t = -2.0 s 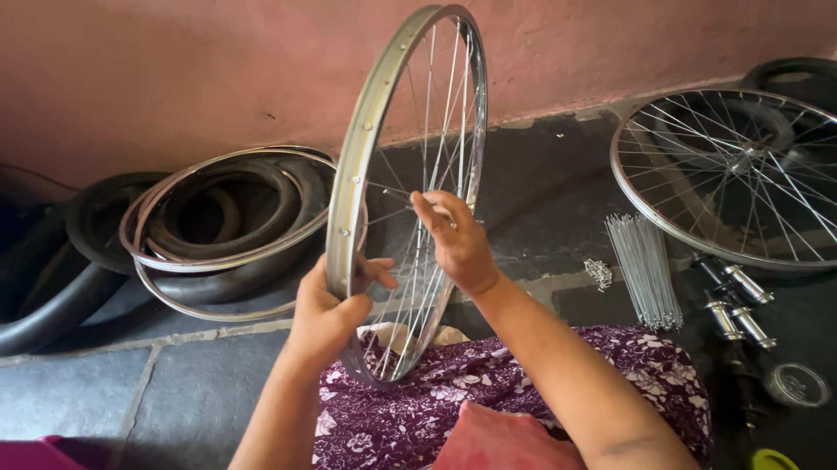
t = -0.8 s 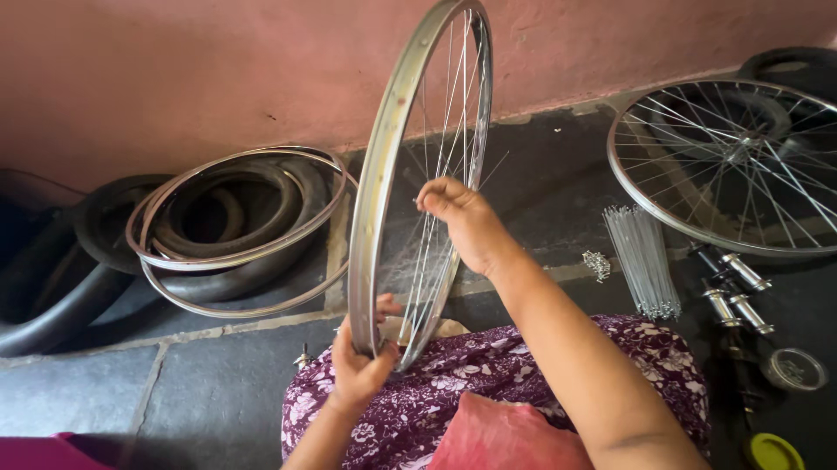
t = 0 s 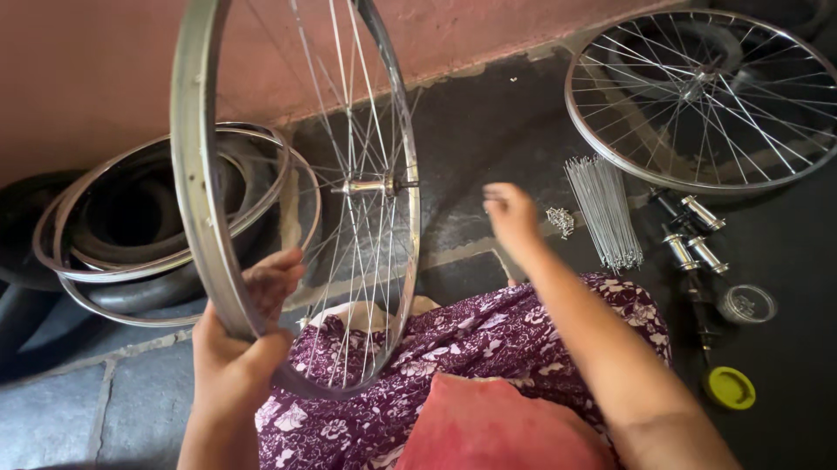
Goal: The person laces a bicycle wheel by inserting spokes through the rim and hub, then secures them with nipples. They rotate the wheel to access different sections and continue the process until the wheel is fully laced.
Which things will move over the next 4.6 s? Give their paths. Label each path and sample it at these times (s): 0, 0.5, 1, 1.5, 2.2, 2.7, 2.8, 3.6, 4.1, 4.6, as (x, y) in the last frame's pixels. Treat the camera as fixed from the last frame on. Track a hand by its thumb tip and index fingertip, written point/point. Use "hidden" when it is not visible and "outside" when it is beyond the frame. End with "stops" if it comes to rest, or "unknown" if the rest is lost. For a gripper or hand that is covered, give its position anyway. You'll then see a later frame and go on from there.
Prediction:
partly laced silver bicycle wheel: (314, 176) (314, 137) (315, 138) (334, 158) (334, 135) (357, 135) (379, 145) (406, 171) (396, 168) (397, 173)
small silver spoke nipple: hidden hidden hidden hidden hidden hidden hidden (476, 374) (571, 280) (482, 239)
left hand: (283, 335)/(281, 269) (248, 242)/(251, 173) (260, 252)/(270, 182) (292, 286)/(297, 213) (294, 271)/(298, 203) (390, 239)/(382, 185) (437, 237)/(425, 188) (470, 251)/(481, 247) (468, 236)/(471, 236) (479, 233)/(484, 233)
right hand: (487, 198)/(486, 185) (560, 210)/(563, 218) (548, 206)/(548, 200) (550, 228)/(546, 222) (511, 223)/(512, 224) (458, 336)/(460, 332) (447, 377)/(446, 363) (485, 379)/(480, 367) (574, 290)/(572, 270) (494, 244)/(488, 231)

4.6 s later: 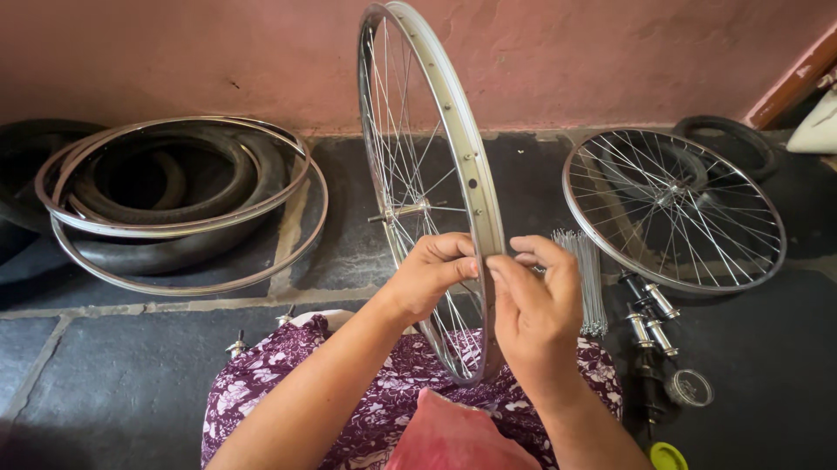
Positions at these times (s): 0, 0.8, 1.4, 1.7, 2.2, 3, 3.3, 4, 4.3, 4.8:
partly laced silver bicycle wheel: (429, 198) (427, 196) (426, 200) (426, 199) (424, 197) (424, 189) (383, 185) (396, 181) (387, 181) (382, 183)
thin steel spoke: hidden hidden hidden hidden hidden hidden hidden (458, 189) (513, 159) (504, 235)
left hand: (479, 264)/(483, 265) (476, 266)/(481, 256) (475, 262)/(489, 254) (470, 266)/(486, 254) (471, 264)/(486, 256) (408, 247)/(440, 231) (331, 265)/(337, 223) (326, 268)/(334, 235) (321, 269)/(328, 234) (312, 271)/(328, 229)
right hand: (496, 268)/(495, 256) (486, 278)/(486, 269) (496, 293)/(486, 270) (469, 351)/(523, 312) (466, 356)/(508, 323) (408, 363)/(434, 300) (412, 291)/(405, 276) (450, 184)/(454, 178) (471, 194)/(479, 187) (448, 236)/(462, 206)

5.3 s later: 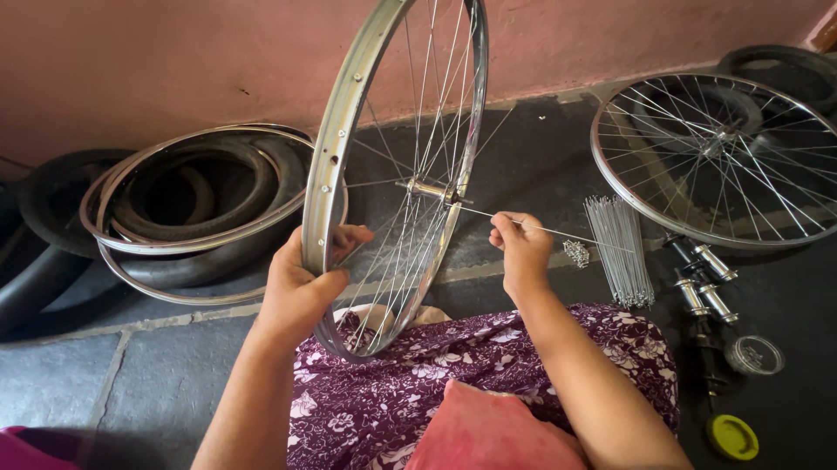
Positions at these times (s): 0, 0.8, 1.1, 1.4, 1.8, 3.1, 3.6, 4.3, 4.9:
partly laced silver bicycle wheel: (398, 180) (398, 179) (393, 173) (411, 177) (424, 175) (394, 184) (372, 173) (378, 136) (385, 146)
left hand: (339, 275)/(345, 238) (340, 279)/(344, 240) (339, 279)/(348, 237) (349, 291)/(360, 254) (359, 299)/(376, 260) (362, 248)/(381, 193) (335, 295)/(333, 257) (301, 207)/(313, 165) (348, 234)/(353, 209)
right hand: (499, 217)/(498, 216) (455, 243)/(448, 236) (406, 206)/(378, 178) (393, 194)/(379, 173) (419, 174)/(432, 175) (398, 213)/(392, 189) (589, 265)/(587, 258) (583, 257)/(587, 255) (554, 233)/(555, 224)

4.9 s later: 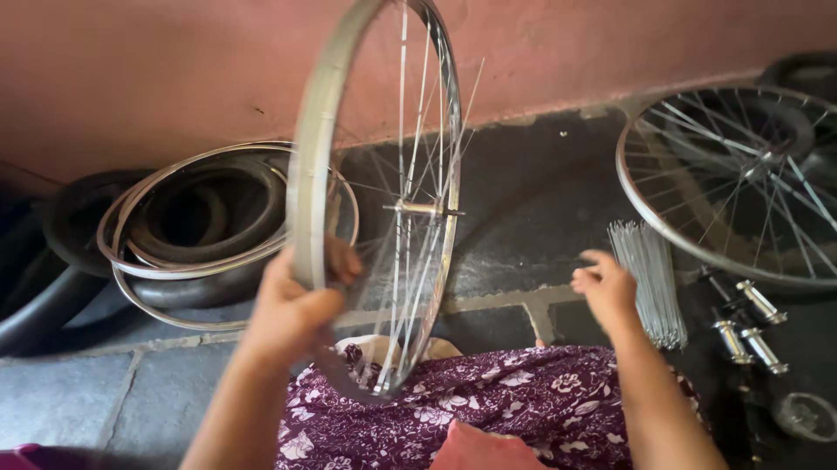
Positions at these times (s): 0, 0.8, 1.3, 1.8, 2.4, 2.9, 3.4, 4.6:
partly laced silver bicycle wheel: (382, 198) (437, 244) (447, 245) (445, 247) (433, 259) (430, 258) (430, 261) (430, 248)
small silver spoke nipple: hidden (481, 449) outside (576, 373) hidden hidden hidden hidden
left hand: (338, 298)/(345, 268) (481, 327)/(493, 322) (495, 324)/(503, 331) (499, 319)/(510, 315) (493, 316)/(505, 312) (490, 327)/(507, 308) (491, 327)/(506, 311) (486, 333)/(506, 329)
right hand: (577, 274)/(579, 264) (489, 457)/(491, 446) outside/(497, 465) (588, 381)/(588, 366) (508, 356)/(500, 343) (505, 367)/(496, 359) (512, 372)/(502, 359) (492, 426)/(528, 396)

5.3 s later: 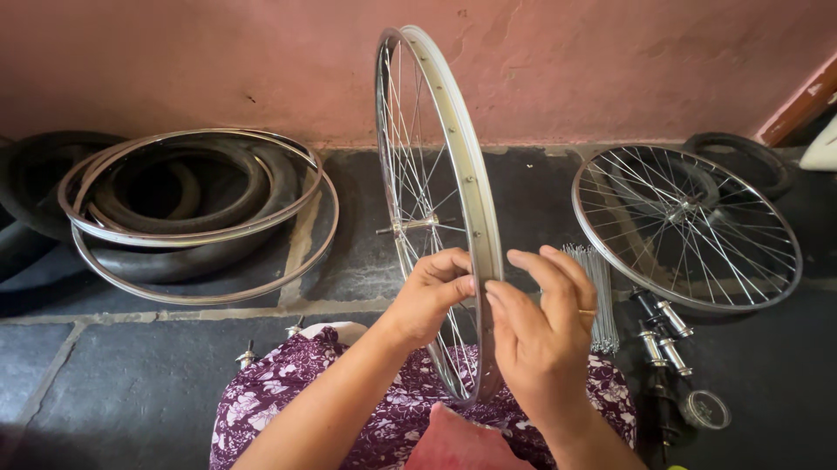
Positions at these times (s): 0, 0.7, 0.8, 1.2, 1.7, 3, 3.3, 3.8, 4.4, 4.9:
partly laced silver bicycle wheel: (435, 218) (436, 216) (434, 217) (433, 217) (434, 216) (426, 200) (378, 193) (391, 181) (392, 181) (381, 191)
left hand: (476, 281)/(478, 275) (476, 284)/(480, 276) (474, 283)/(482, 275) (475, 281)/(484, 278) (465, 244)/(465, 229) (407, 181)/(405, 149) (339, 214)/(339, 144) (327, 180)/(344, 125) (339, 200)/(353, 151) (333, 237)/(340, 182)
right hand: (494, 298)/(492, 285) (490, 287)/(494, 278) (486, 294)/(486, 281) (476, 346)/(514, 304) (468, 365)/(507, 329) (422, 351)/(455, 302) (402, 318)/(400, 299) (415, 299)/(407, 273) (392, 186)/(385, 161) (387, 183)/(402, 189)

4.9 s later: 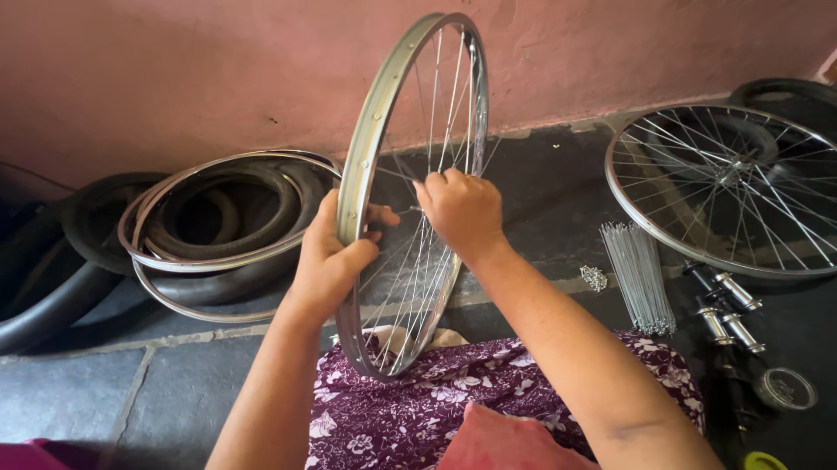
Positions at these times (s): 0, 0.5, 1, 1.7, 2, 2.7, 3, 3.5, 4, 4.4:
partly laced silver bicycle wheel: (413, 196) (415, 198) (416, 197) (431, 204) (428, 205) (410, 175) (414, 168) (419, 173) (439, 173) (458, 201)
left hand: (372, 247)/(372, 192) (367, 271)/(368, 211) (363, 281)/(355, 207) (395, 304)/(365, 242) (394, 287)/(408, 241) (364, 273)/(367, 231) (369, 265)/(376, 220) (371, 276)/(380, 233) (465, 259)/(459, 221) (499, 304)/(523, 278)
right hand: (417, 186)/(433, 190) (414, 223)/(414, 178) (417, 213)/(406, 198) (414, 230)/(401, 220) (432, 257)/(426, 240) (605, 291)/(611, 289) (596, 287)/(612, 283) (604, 280)/(614, 279) (538, 318)/(522, 322) (514, 389)/(511, 379)

